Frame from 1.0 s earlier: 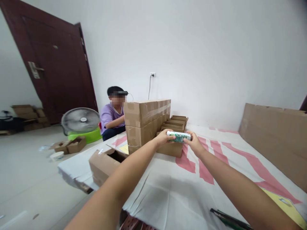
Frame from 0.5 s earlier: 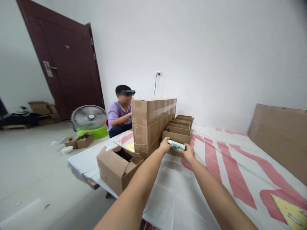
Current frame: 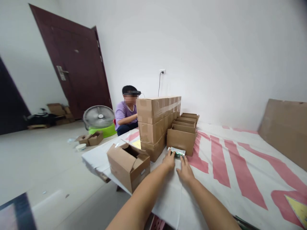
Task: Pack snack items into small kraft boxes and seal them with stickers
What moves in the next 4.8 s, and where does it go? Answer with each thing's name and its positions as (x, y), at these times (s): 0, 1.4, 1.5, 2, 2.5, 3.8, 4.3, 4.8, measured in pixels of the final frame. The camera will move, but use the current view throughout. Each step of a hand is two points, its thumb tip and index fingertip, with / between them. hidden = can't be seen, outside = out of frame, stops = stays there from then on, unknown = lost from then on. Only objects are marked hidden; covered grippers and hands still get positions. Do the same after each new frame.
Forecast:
small kraft box: (129, 165) (161, 180) (167, 183) (210, 226) outside outside outside outside
green utility knife: (247, 224) (247, 224) (247, 224) outside (212, 177) outside hidden hidden
left hand: (175, 164)/(176, 152) (155, 160)/(148, 155) (159, 161)/(153, 157) (188, 178)/(184, 169) (197, 196)/(194, 174) (188, 181)/(190, 173) stops
right hand: (178, 169)/(181, 157) (182, 185)/(183, 174) (187, 192)/(186, 179) outside/(247, 224) (227, 186)/(213, 179) outside/(252, 216) (198, 187)/(193, 190) (207, 193)/(196, 185)

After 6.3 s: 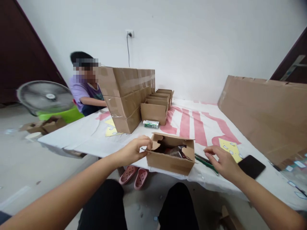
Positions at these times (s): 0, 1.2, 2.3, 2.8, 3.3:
small kraft box: (170, 155) (171, 154) (167, 145) (151, 137) (151, 129)
red snack bag: (176, 152) (176, 152) (171, 137) (177, 108) (161, 102)
left hand: (149, 152)/(149, 154) (153, 161)/(160, 151) (150, 145)/(153, 138) (145, 143)/(148, 134) (156, 101)/(157, 106)
right hand: (208, 153)/(205, 153) (186, 148)/(185, 135) (179, 132)/(176, 132) (187, 105)/(185, 107) (169, 98)/(167, 102)

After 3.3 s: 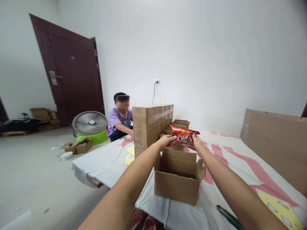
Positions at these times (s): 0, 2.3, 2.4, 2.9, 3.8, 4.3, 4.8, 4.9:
red snack bag: (183, 137) (171, 198) (170, 198) (167, 190) stops
left hand: (178, 135)/(177, 139) (181, 215)/(185, 199) (175, 211)/(179, 193) (170, 205)/(175, 188) (170, 202)/(172, 183) (170, 198)/(171, 181) stops
right hand: (190, 133)/(187, 136) (176, 203)/(180, 190) (182, 199)/(183, 189) (186, 165)/(186, 162) (178, 164)/(180, 162) (178, 163)/(180, 163) (180, 162)/(179, 162) (180, 162)/(179, 162)

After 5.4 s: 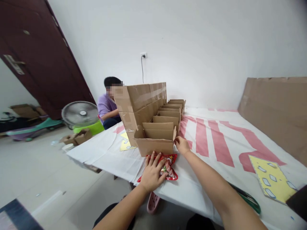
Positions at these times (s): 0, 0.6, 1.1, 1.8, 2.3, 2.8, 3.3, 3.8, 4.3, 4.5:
small white sticker: hidden hidden (176, 142) (223, 157) (272, 178) (270, 178) (266, 180) (266, 177) (263, 174) (261, 167)
right hand: (176, 141)/(174, 140) (176, 144)/(176, 143) (177, 141)/(176, 141) (223, 158)/(223, 156) (269, 184)/(275, 187) (267, 181)/(271, 183) (270, 189)/(267, 186) (271, 187)/(264, 181) (264, 177)/(264, 176) (267, 175)/(261, 169)

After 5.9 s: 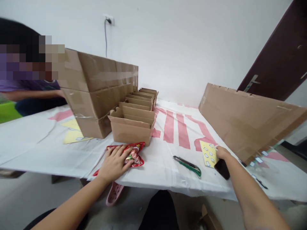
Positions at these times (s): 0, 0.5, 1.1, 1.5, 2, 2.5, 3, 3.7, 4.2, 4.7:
red snack bag: (125, 157) (125, 157) (126, 158) (129, 151) (143, 109) (132, 151) (130, 153) (131, 147) (133, 138) (134, 139)
left hand: (132, 159)/(133, 148) (133, 162)/(133, 149) (120, 152)/(116, 143) (115, 154)/(114, 146) (133, 112)/(128, 101) unknown

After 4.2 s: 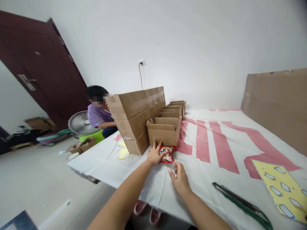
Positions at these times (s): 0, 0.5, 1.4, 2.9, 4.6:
red snack bag: (165, 154) (165, 156) (164, 156) (156, 151) (156, 151)
left hand: (165, 152)/(161, 142) (165, 154)/(162, 145) (159, 155)/(162, 150) (159, 161)/(157, 155) unknown

